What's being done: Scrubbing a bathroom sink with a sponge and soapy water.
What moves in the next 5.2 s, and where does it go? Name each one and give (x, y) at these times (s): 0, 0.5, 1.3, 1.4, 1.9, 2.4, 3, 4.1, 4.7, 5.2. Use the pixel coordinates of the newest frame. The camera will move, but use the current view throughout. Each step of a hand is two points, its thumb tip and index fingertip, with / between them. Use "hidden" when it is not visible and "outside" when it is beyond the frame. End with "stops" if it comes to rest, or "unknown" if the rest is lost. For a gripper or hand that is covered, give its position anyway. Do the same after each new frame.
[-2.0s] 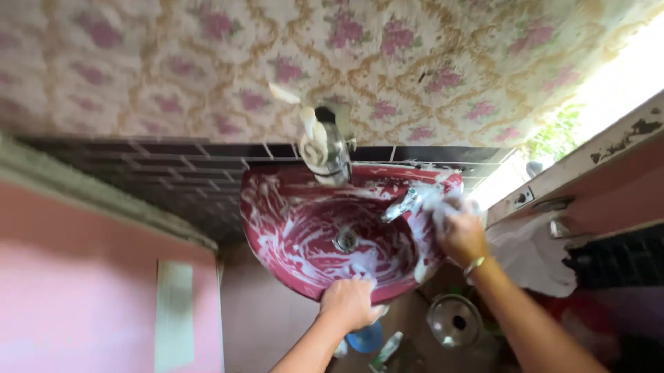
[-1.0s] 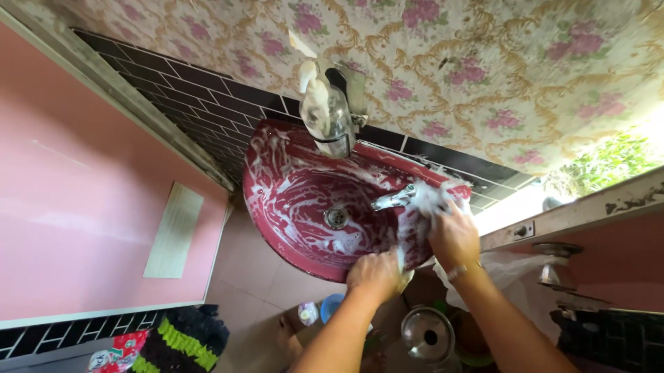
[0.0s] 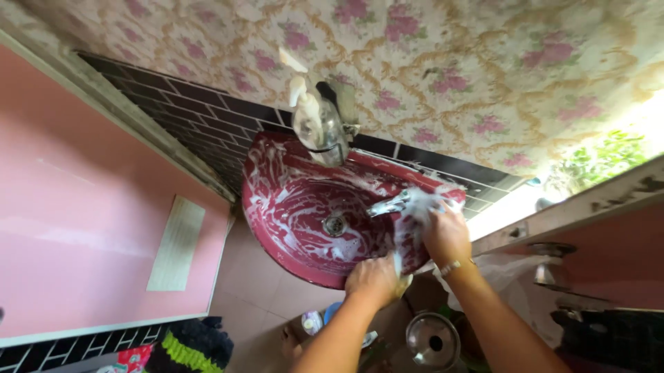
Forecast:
soapy pale yellow sponge: (432, 205) (429, 205) (423, 224) (429, 215) (434, 213) (407, 229) (435, 213) (388, 264) (372, 277) (376, 274)
left hand: (408, 278)/(388, 262) (401, 276)/(385, 263) (412, 275)/(387, 262) (411, 277)/(387, 262) (409, 277)/(387, 262) (405, 279)/(389, 268) (407, 278)/(387, 264) (321, 295)/(307, 271) (282, 248)/(276, 243) (277, 244)/(273, 241)
right hand: (428, 221)/(425, 217) (425, 222)/(418, 207) (414, 246)/(403, 228) (417, 235)/(405, 218) (424, 227)/(417, 210) (402, 242)/(396, 224) (424, 237)/(413, 220) (371, 273)/(368, 265) (338, 277)/(347, 272) (339, 270)/(347, 276)

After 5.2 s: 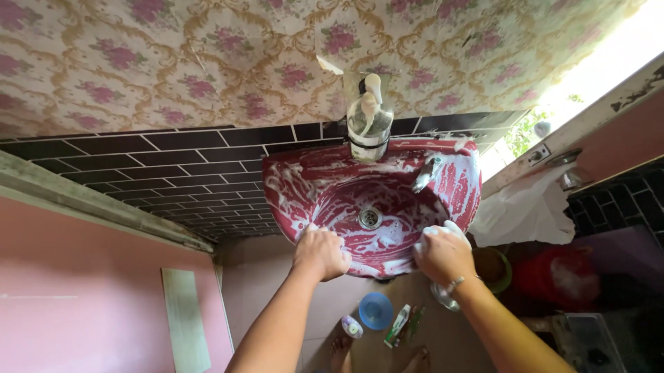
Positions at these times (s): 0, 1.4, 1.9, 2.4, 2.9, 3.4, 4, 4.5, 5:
soapy pale yellow sponge: (448, 230) (369, 191) (423, 207) (436, 200) (433, 202) (444, 215) (434, 209) (415, 246) (397, 262)
left hand: (345, 254)/(334, 254) (340, 255)/(332, 252) (342, 257)/(333, 254) (343, 255)/(335, 253) (344, 255)/(335, 252) (343, 254)/(334, 251) (343, 256)/(334, 252) (343, 253)/(336, 249) (394, 251)/(391, 252)
right hand: (414, 245)/(422, 246) (368, 208)/(363, 194) (413, 219)/(415, 221) (429, 206)/(450, 195) (434, 201)/(446, 195) (443, 214)/(457, 212) (433, 207)/(448, 200) (418, 245)/(417, 239) (399, 284)/(408, 262)

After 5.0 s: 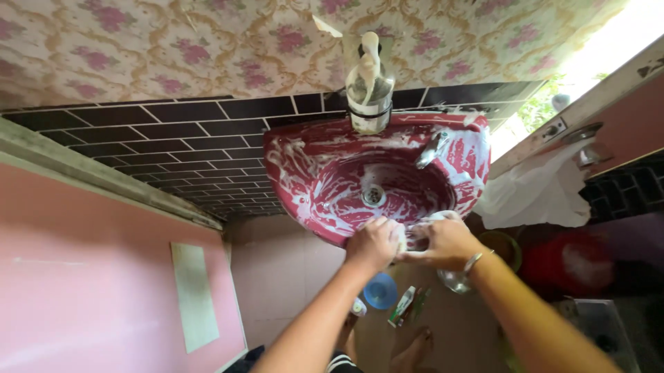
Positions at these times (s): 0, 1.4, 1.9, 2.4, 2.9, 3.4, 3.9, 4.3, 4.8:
soapy pale yellow sponge: (399, 239) (287, 156) (292, 157) (315, 207) (289, 157) (292, 162) (306, 188) (322, 201) (319, 195)
left hand: (396, 229)/(394, 230) (282, 148)/(258, 142) (282, 148)/(252, 146) (304, 190)/(267, 185) (286, 152)/(255, 146) (286, 145)/(248, 137) (299, 169)/(285, 166) (307, 192)/(310, 181) (295, 174)/(271, 181)
right hand: (400, 262)/(411, 240) (418, 216)/(429, 217) (417, 215)/(427, 216) (415, 216)/(426, 218) (416, 215)/(427, 217) (416, 216)/(426, 217) (419, 215)/(427, 217) (403, 226)/(397, 206) (322, 204)/(326, 198)

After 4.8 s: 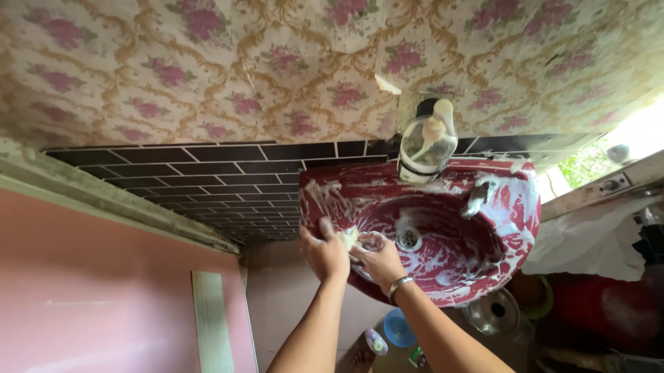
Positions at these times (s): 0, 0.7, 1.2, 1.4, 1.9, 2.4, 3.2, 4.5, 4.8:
soapy pale yellow sponge: (350, 239) (371, 213) (394, 208) (370, 217) (357, 223) (322, 178) (353, 258) (515, 277) (526, 195)
left hand: (328, 219)/(301, 222) (323, 208)/(294, 202) (321, 207)/(295, 201) (322, 203)/(295, 196) (319, 206)/(294, 198) (321, 201)/(303, 182) (339, 219)/(335, 188) (448, 313)/(434, 294) (451, 311)/(443, 289)
right hand: (352, 248)/(356, 241) (394, 205)/(396, 207) (402, 202)/(395, 206) (384, 209)/(386, 211) (368, 212)/(374, 217) (328, 208)/(312, 191) (348, 259)/(353, 261) (497, 296)/(492, 282) (510, 221)/(508, 205)

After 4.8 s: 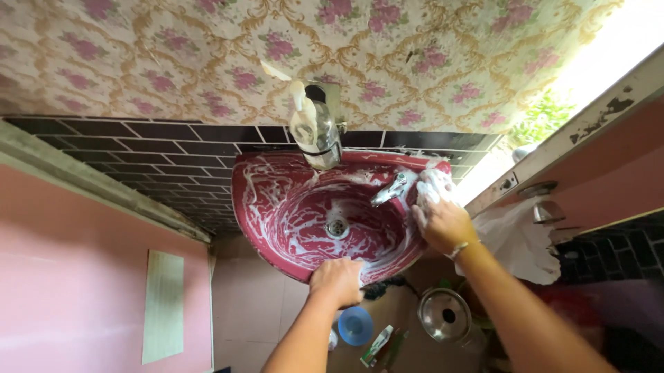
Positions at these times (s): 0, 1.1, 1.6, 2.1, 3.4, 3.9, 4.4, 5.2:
soapy pale yellow sponge: (434, 190) (427, 208) (439, 175) (441, 176) (432, 196) (436, 183) (418, 199) (420, 214)
right hand: (418, 212)/(418, 197) (414, 229)/(411, 203) (419, 189)/(427, 186) (428, 186)/(432, 180) (416, 216)/(419, 214) (415, 195)/(423, 172) (407, 217)/(415, 218) (414, 232)/(413, 223)

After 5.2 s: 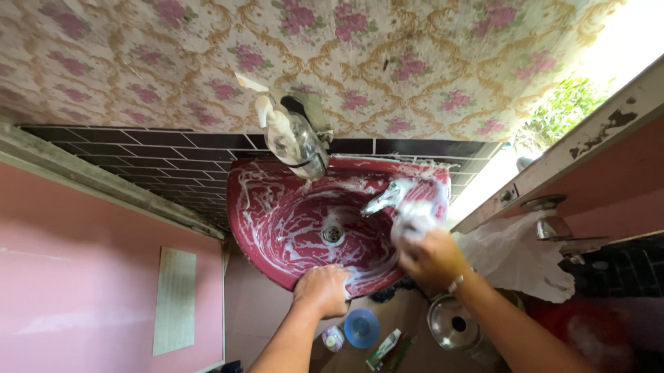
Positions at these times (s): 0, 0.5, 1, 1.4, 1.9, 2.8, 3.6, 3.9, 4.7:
soapy pale yellow sponge: (414, 224) (414, 215) (422, 213) (424, 224) (400, 215) (423, 236) (418, 243) (436, 194) (432, 200)
right hand: (407, 243)/(406, 234) (396, 233)/(394, 221) (393, 227)/(392, 218) (406, 247)/(397, 226) (396, 235)/(379, 221) (406, 231)/(413, 221) (390, 247)/(403, 226) (414, 208)/(419, 188) (413, 219)/(413, 200)

